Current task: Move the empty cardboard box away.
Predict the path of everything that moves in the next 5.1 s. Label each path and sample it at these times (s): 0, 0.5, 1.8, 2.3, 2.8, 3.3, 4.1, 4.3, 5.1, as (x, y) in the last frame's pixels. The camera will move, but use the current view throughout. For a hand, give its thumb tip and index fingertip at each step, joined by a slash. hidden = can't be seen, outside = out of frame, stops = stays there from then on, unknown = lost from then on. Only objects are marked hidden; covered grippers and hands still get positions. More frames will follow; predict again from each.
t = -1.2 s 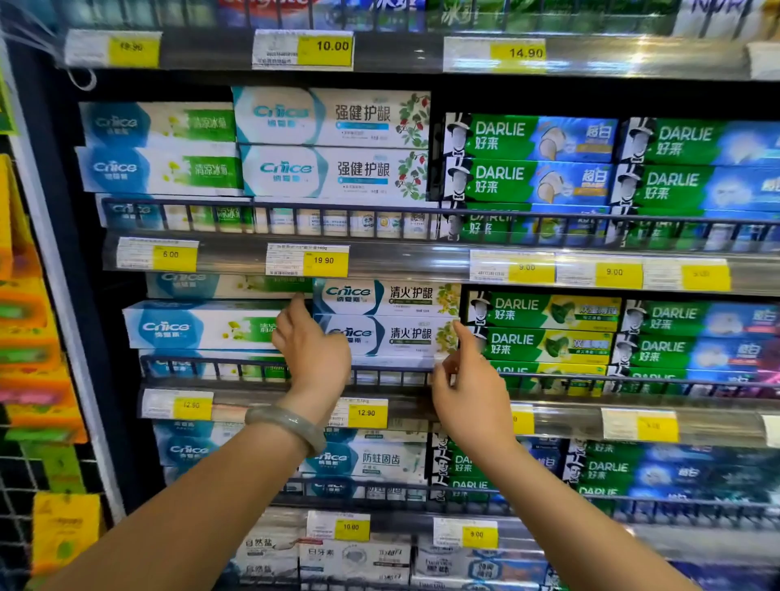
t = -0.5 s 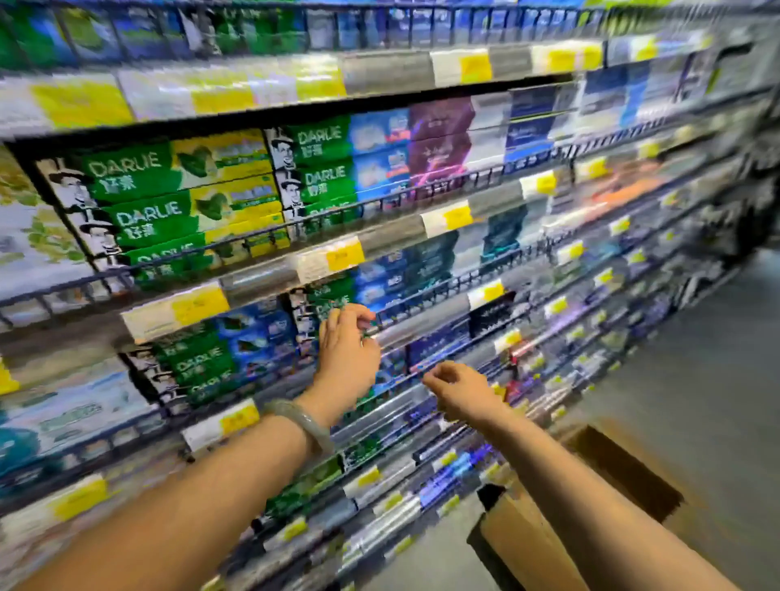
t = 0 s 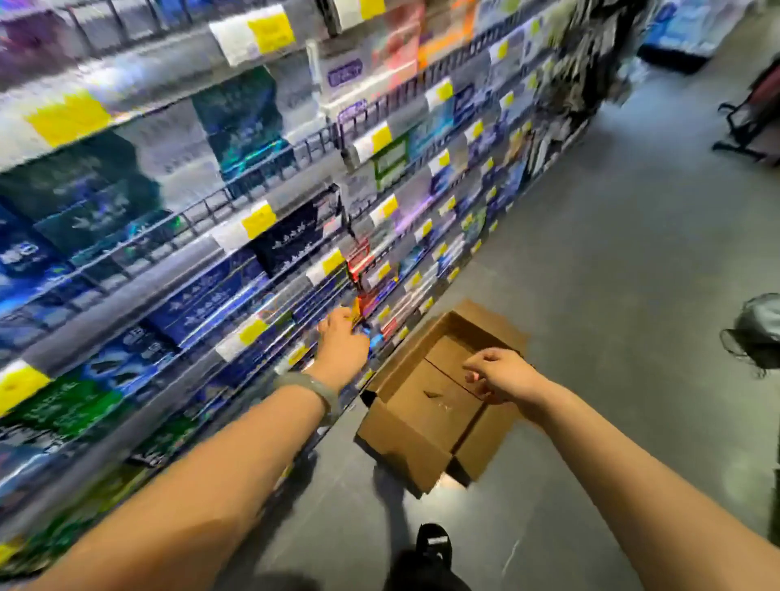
open brown cardboard box: (441, 395) (441, 395) (440, 399) (537, 438) (680, 517) outside hidden hidden hidden
left hand: (360, 335)/(351, 316) (398, 366)/(395, 367) (400, 404)/(405, 399) (491, 399)/(475, 380) (680, 408)/(661, 398) outside unknown
right hand: (466, 360)/(465, 369) (502, 396)/(502, 390) (476, 445)/(474, 451) (587, 525)/(581, 539) outside outside unknown

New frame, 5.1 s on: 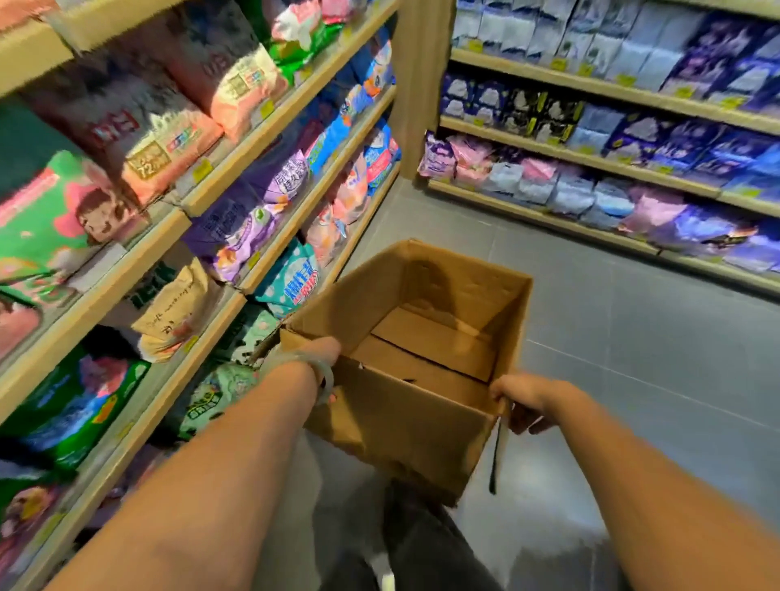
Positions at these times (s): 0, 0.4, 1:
open brown cardboard box: (414, 363) (425, 249) (410, 186)
left hand: (343, 347)/(343, 355) (365, 237)/(355, 254) (371, 195)/(370, 205)
right hand: (492, 382)/(504, 399) (487, 254)/(496, 268) (460, 206)/(459, 211)

